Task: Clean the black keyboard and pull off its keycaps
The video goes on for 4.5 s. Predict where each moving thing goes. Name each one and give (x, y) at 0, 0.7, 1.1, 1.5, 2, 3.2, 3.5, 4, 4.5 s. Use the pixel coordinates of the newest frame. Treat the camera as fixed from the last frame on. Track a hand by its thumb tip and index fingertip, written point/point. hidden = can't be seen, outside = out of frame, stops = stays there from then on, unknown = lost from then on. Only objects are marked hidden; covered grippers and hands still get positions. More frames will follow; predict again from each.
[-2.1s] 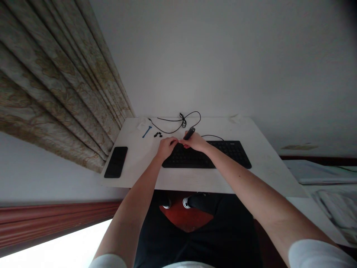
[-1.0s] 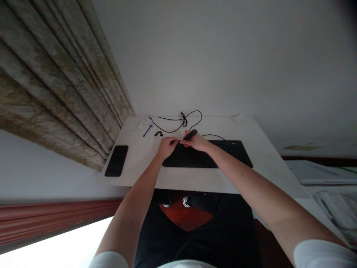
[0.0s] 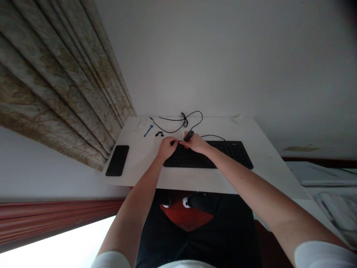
black keycap puller brush tool: (189, 136) (192, 132) (187, 133) (188, 131) (187, 132) (190, 133) (187, 132) (188, 125) (208, 129)
left hand: (177, 142)/(179, 142) (177, 142)/(180, 143) (178, 143)/(179, 145) (178, 144)/(179, 145) (180, 144)/(180, 144) (181, 144)/(180, 143) (181, 144)/(179, 143) (180, 144)/(180, 143) (185, 144)/(182, 140)
right hand: (179, 143)/(186, 142) (180, 140)/(184, 140) (180, 141)/(182, 142) (180, 141)/(181, 143) (178, 140)/(181, 143) (182, 139)/(181, 141) (180, 140)/(181, 143) (179, 134)/(180, 135) (193, 132)/(194, 133)

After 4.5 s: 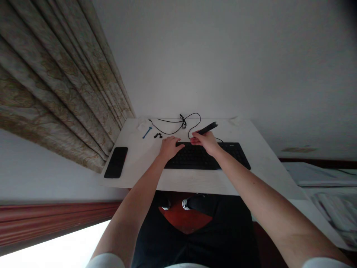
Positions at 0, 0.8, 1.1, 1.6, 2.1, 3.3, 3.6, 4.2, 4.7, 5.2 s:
black keycap puller brush tool: (205, 130) (209, 138) (210, 138) (209, 138) (207, 137) (190, 133) (191, 132) (189, 133) (191, 134) (193, 132)
small black keycap: (178, 143) (159, 136) (159, 137) (157, 139) stops
left hand: (183, 145)/(180, 142) (159, 140)/(162, 137) (160, 137)/(160, 134) (158, 141)/(162, 139) (173, 147)/(176, 145) (181, 153)/(181, 146) (183, 150)/(181, 144) (180, 145)/(180, 146) (181, 146)/(182, 146) (182, 145)/(183, 145)
right hand: (190, 134)/(192, 135) (194, 139)/(196, 141) (195, 139)/(197, 141) (194, 139)/(196, 141) (193, 138)/(195, 140) (180, 141)/(183, 143) (181, 141)/(184, 144) (181, 142)/(185, 145) (181, 143)/(183, 144) (182, 141)/(184, 141)

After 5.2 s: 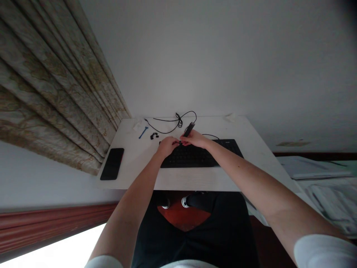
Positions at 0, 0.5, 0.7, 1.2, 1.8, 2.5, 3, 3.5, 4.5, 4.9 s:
black keycap puller brush tool: (189, 130) (187, 130) (187, 131) (182, 124) (206, 133) (205, 134) (205, 134) (190, 130) stops
small black keycap: hidden hidden hidden hidden (181, 144) (154, 138) stops
left hand: (179, 144)/(180, 144) (178, 145)/(179, 144) (178, 145)/(179, 144) (179, 144)/(178, 143) (181, 145)/(181, 145) (155, 139)/(159, 138) (154, 137)/(158, 133) (182, 149)/(184, 148) (180, 144)/(181, 143) (180, 145)/(180, 143)
right hand: (178, 140)/(180, 140) (178, 140)/(180, 142) (178, 140)/(180, 142) (175, 135)/(178, 137) (192, 136)/(193, 138) (192, 136)/(192, 138) (192, 136)/(193, 138) (181, 136)/(184, 140) (180, 139)/(186, 144) (180, 137)/(183, 141)

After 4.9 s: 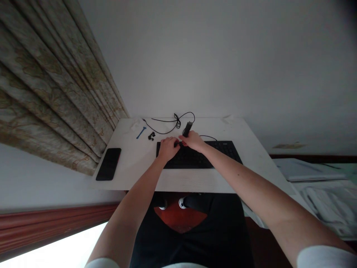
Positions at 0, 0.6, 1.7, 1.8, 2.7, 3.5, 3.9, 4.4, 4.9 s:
black keycap puller brush tool: (187, 130) (188, 136) (188, 134) (186, 133) (189, 133) (185, 135) (184, 128) (215, 138) (217, 143)
small black keycap: hidden hidden hidden hidden hidden hidden hidden (177, 145) (166, 139)
left hand: (178, 146)/(178, 144) (179, 145)/(178, 145) (176, 144)/(179, 144) (174, 144)/(179, 143) (180, 146)/(179, 145) (180, 146)/(179, 144) (179, 145)/(179, 146) (179, 146)/(180, 145) (169, 140)/(171, 138)
right hand: (178, 138)/(181, 142) (180, 141)/(182, 146) (180, 139)/(183, 146) (179, 139)/(183, 146) (181, 139)/(182, 145) (178, 141)/(182, 146) (177, 136)/(179, 139) (201, 136)/(201, 139) (204, 139)/(202, 142)

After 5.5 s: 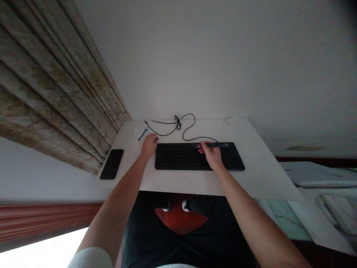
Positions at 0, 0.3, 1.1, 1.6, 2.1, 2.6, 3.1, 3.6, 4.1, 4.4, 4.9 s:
black keycap puller brush tool: (214, 145) (215, 145) (193, 132) (188, 134) (189, 134) (189, 134) (187, 134) (185, 132) (191, 122) (204, 132) (206, 134)
small black keycap: hidden hidden hidden hidden hidden hidden hidden hidden (179, 143) (168, 141) (154, 141)
left hand: (154, 141)/(159, 141) (178, 151)/(179, 147) (183, 154)/(183, 148) (180, 152)/(181, 148) (181, 147)/(181, 146) (183, 147)/(181, 146) (183, 147)/(181, 146) (184, 146)/(182, 146) (182, 144)/(181, 144) (171, 141)/(171, 141) (155, 142)/(155, 142)
right hand: (201, 142)/(200, 144) (202, 143)/(200, 144) (182, 137)/(185, 141) (179, 141)/(184, 145) (181, 142)/(185, 147) (181, 142)/(183, 146) (180, 142)/(183, 146) (180, 140)/(183, 142) (181, 130)/(184, 133) (191, 136)/(192, 138) (192, 137)/(192, 140)

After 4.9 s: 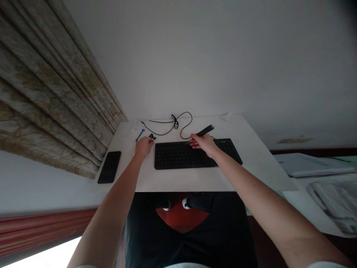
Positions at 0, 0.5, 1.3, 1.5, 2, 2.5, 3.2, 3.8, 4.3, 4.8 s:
black keycap puller brush tool: (204, 132) (201, 132) (190, 131) (187, 129) (185, 129) (191, 128) (187, 130) (188, 131) (187, 126) (193, 130)
left hand: (153, 143)/(153, 142) (182, 147)/(181, 139) (182, 144)/(183, 142) (182, 144)/(183, 143) (184, 145)/(183, 144) (184, 145)/(184, 144) (183, 145)/(183, 145) (184, 145)/(183, 145) (185, 145)/(184, 144) (181, 142)/(183, 142)
right hand: (190, 135)/(190, 138) (190, 136)/(190, 139) (182, 140)/(185, 143) (183, 141)/(185, 142) (182, 141)/(184, 143) (184, 138)/(187, 140) (182, 142)/(185, 144) (184, 141)/(188, 145) (182, 137)/(186, 139) (184, 139)/(187, 142)

